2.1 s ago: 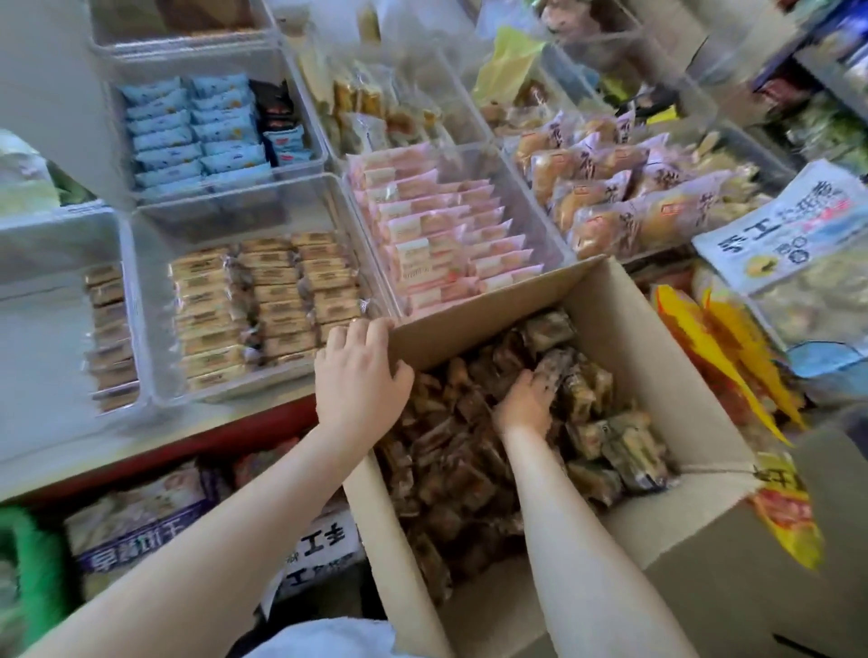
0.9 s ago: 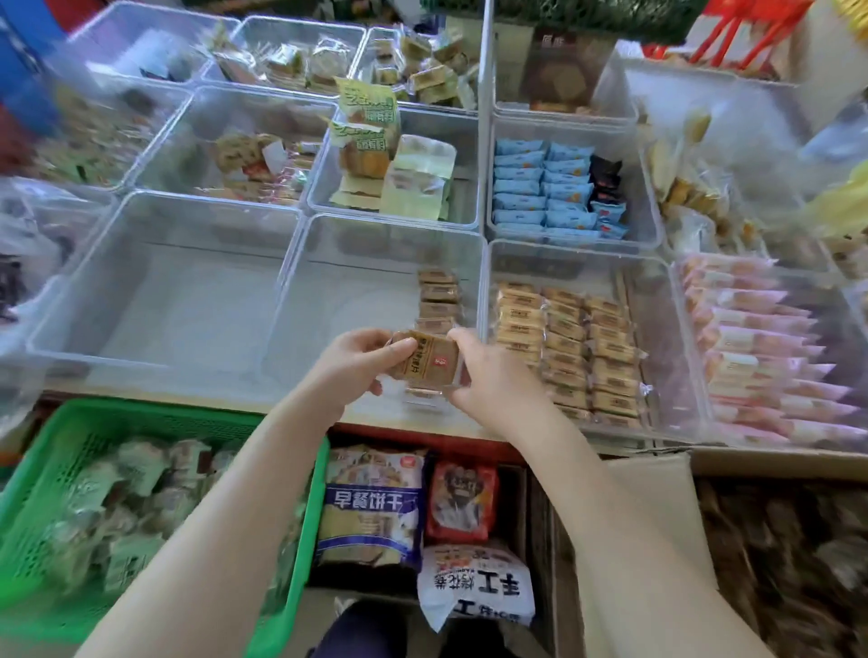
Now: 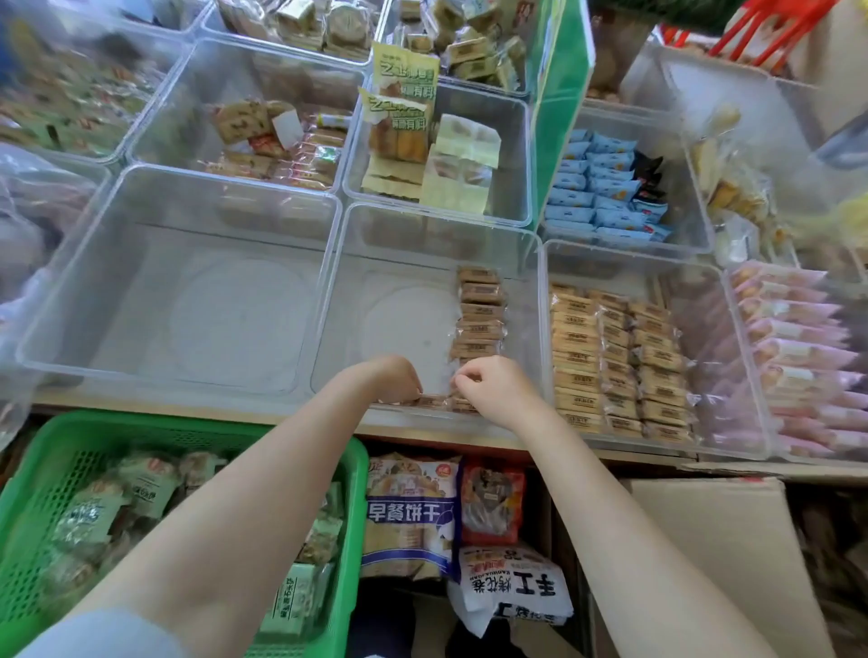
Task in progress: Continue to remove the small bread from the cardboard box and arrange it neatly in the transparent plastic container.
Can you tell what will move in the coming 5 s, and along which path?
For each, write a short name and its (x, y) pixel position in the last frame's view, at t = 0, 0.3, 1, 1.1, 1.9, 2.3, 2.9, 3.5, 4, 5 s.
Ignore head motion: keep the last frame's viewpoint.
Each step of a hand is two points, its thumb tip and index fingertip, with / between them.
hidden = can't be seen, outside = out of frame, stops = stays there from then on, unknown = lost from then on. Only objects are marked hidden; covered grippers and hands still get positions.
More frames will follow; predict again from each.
small wrapped brown bread: hidden hidden hidden hidden outside (554, 373) (424, 337) (428, 385) (426, 381) (423, 374)
left hand: (411, 390)/(412, 394) (523, 386)/(520, 385) (826, 503)/(804, 458) (827, 502)/(804, 458) outside (535, 390)/(535, 344) (401, 342)/(406, 326) (416, 381)/(412, 372) (439, 375)/(427, 372) (805, 506)/(799, 455)
right hand: (464, 376)/(458, 396) (654, 416)/(629, 414) (775, 545)/(800, 546) (767, 544)/(800, 543) outside/(851, 484) (579, 390)/(581, 366) (449, 347)/(447, 334) (443, 372)/(442, 379) (562, 380)/(543, 376) (776, 601)/(769, 566)

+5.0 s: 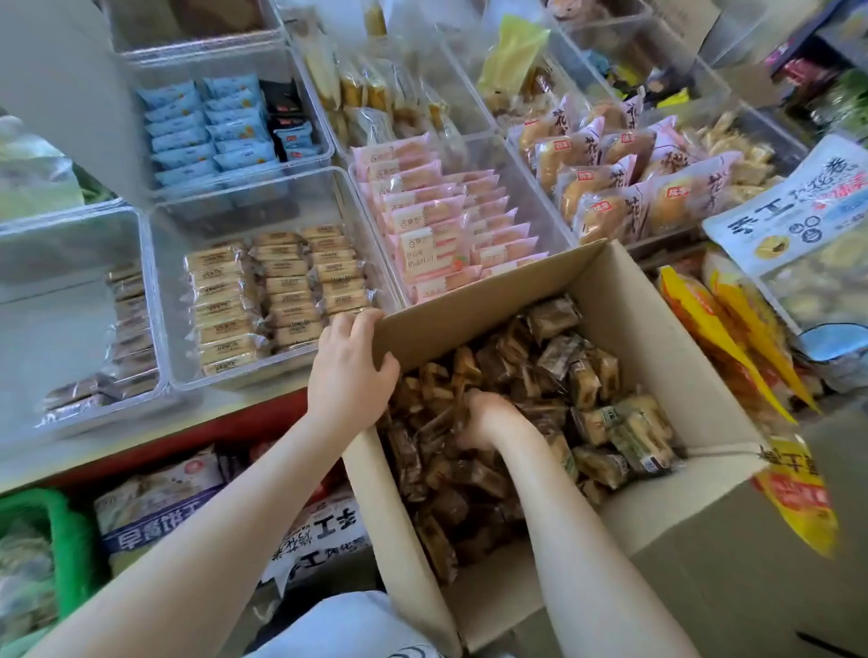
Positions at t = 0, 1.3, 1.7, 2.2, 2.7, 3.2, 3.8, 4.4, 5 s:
small wrapped brown bread: hidden outside (40, 353) (92, 372) (72, 375) stops
small wrapped brown bread: hidden hidden hidden hidden hidden hidden hidden (436, 386) (229, 335)
left hand: (389, 349)/(377, 309) outside (20, 355)/(23, 348) (59, 383)/(88, 365) (108, 326)/(123, 318) (409, 364)/(398, 303) (402, 370)/(399, 303) (406, 360)/(403, 304) (180, 301)/(214, 314)
right hand: (453, 432)/(464, 405) outside/(1, 332) (58, 320)/(67, 317) (98, 347)/(100, 342) (152, 326)/(138, 321) (469, 382)/(465, 385) (432, 412)/(439, 393) (441, 373)/(444, 359) (240, 336)/(233, 286)

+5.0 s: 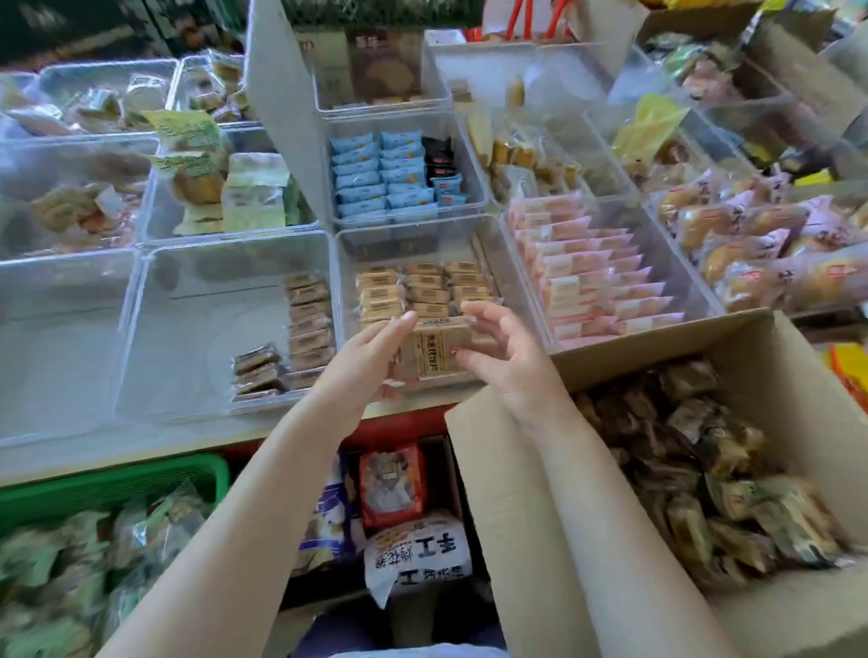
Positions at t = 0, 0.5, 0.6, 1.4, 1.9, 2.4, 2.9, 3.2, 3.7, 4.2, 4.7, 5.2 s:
small wrapped brown bread: (434, 349) (225, 337) (209, 326) (262, 355) stops
small wrapped brown bread: hidden hidden hidden hidden hidden hidden hidden hidden (536, 371) (281, 341) (219, 322) (232, 315)
left hand: (407, 315)/(418, 329) (199, 332)/(212, 336) (188, 325)/(199, 327) (258, 350)/(270, 342) (260, 355)/(260, 341) (337, 341)/(348, 341) (581, 425)/(573, 367) (579, 418)/(573, 368) (515, 354)/(513, 362) (248, 365)/(262, 328) (212, 309)/(215, 310) (231, 308)/(235, 308)
right hand: (449, 351)/(453, 308) (276, 345)/(282, 317) (300, 345)/(304, 317) (309, 330)/(318, 310) (303, 329)/(315, 307) (365, 319)/(354, 319) (597, 505)/(599, 500) (585, 482)/(586, 475) (527, 380)/(516, 360) (291, 307)/(285, 357) (217, 301)/(233, 325) (235, 298)/(264, 306)

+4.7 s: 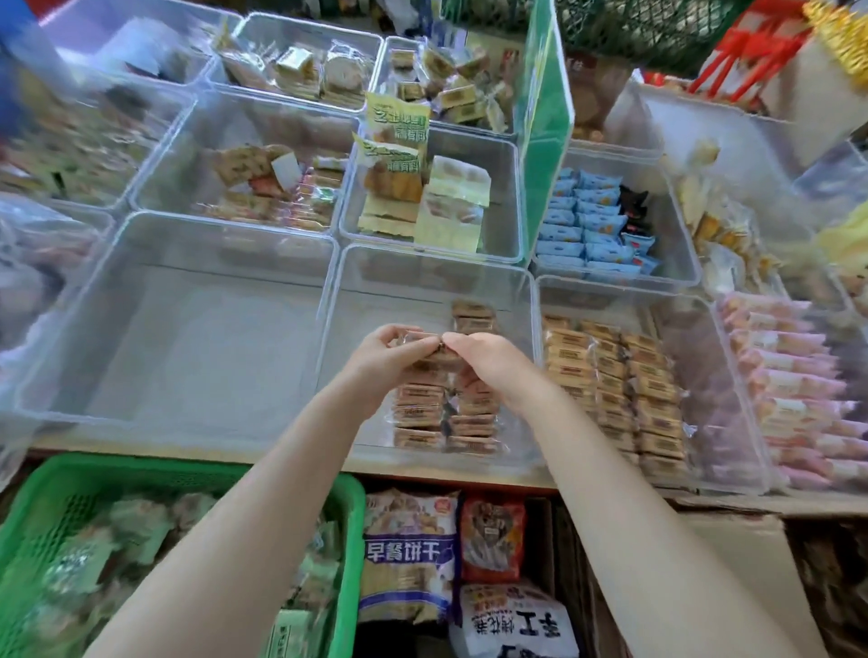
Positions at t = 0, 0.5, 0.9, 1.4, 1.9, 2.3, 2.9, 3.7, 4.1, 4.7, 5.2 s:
small wrapped brown bread: (431, 353) (412, 333) (418, 356) (429, 360) (417, 358) stops
small wrapped brown bread: hidden hidden hidden hidden hidden hidden (781, 585) (515, 378) (418, 320) (415, 343) (418, 342)
left hand: (437, 342)/(427, 338) (418, 328)/(415, 326) (414, 342)/(409, 345) (422, 356)/(408, 340) (692, 488)/(690, 475) (857, 585)/(845, 498) (866, 572)/(829, 492) (417, 399)/(391, 369) (395, 400)/(378, 381) (390, 399)/(376, 400) (694, 487)/(687, 463)
right hand: (441, 333)/(440, 358) (429, 320)/(441, 329) (433, 338)/(444, 344) (466, 367)/(460, 367) (822, 504)/(816, 511) (857, 610)/(839, 605) (842, 593)/(813, 590) (539, 392)/(534, 371) (434, 333)/(419, 314) (436, 367)/(420, 341) (836, 541)/(811, 532)

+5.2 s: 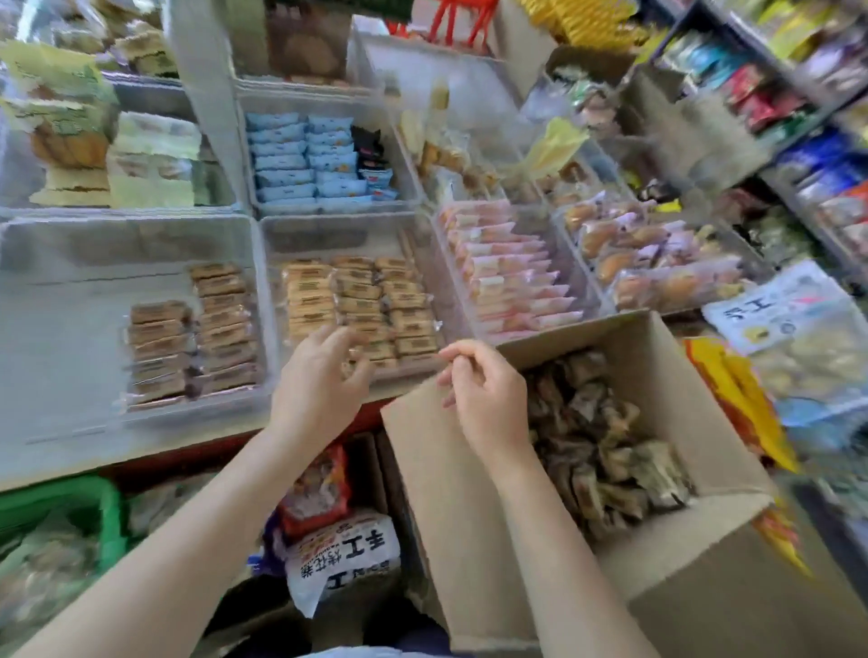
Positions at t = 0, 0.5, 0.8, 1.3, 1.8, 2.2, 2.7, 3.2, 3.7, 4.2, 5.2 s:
small wrapped brown bread: hidden (610, 370) (598, 370) (619, 387) (258, 348) (126, 284) (146, 291) (155, 302) (174, 291) stops
left hand: (377, 357)/(377, 340) (574, 396)/(563, 330) (571, 397)/(562, 331) (622, 355)/(603, 353) (225, 342)/(250, 341) (27, 340)/outside (57, 354)/(2, 304) (58, 354)/(17, 310) (55, 363)/(29, 334) (468, 373)/(448, 343) (527, 374)/(505, 334)
right hand: (471, 361)/(450, 359) (624, 382)/(612, 381) (604, 365)/(594, 372) (617, 372)/(595, 367) (285, 354)/(245, 308) (126, 289)/(142, 267) (167, 292)/(149, 280) (146, 314)/(166, 285) (131, 347)/(146, 333) (562, 383)/(544, 392) (575, 372)/(555, 364)

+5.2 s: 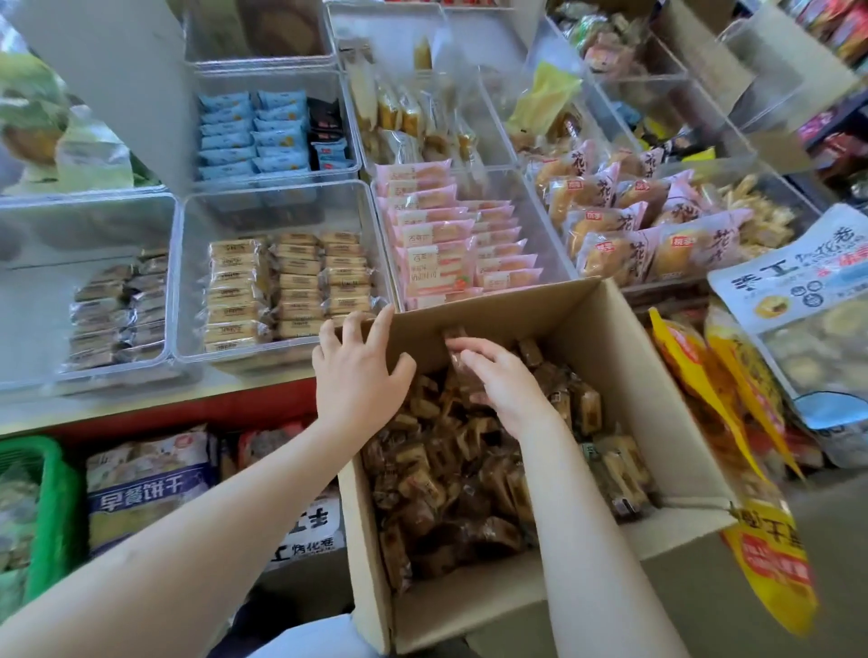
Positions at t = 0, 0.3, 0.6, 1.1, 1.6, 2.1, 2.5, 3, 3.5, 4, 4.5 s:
small wrapped brown bread: (464, 361) (357, 329) (149, 328) (15, 288) (95, 244) (118, 259) (106, 257) stops
small wrapped brown bread: hidden hidden hidden hidden hidden hidden hidden hidden (468, 377) (432, 350) (85, 341)
left hand: (404, 347)/(388, 302) (323, 290)/(346, 302) (105, 311)/(129, 314) outside (52, 255)/(74, 231) (110, 271)/(104, 249) (74, 294)/(64, 271) (307, 339)/(305, 319) (392, 351)/(346, 306) (374, 329)/(356, 310) (49, 334)/(61, 312)
right hand: (468, 345)/(444, 335) (355, 334)/(357, 270) (111, 356)/(99, 285) (145, 272)/(172, 218) (148, 268)/(172, 210) (148, 268)/(173, 209) (144, 257)/(169, 223) (374, 328)/(359, 329) (461, 387)/(501, 376) (438, 351)/(419, 344) (56, 344)/(94, 315)

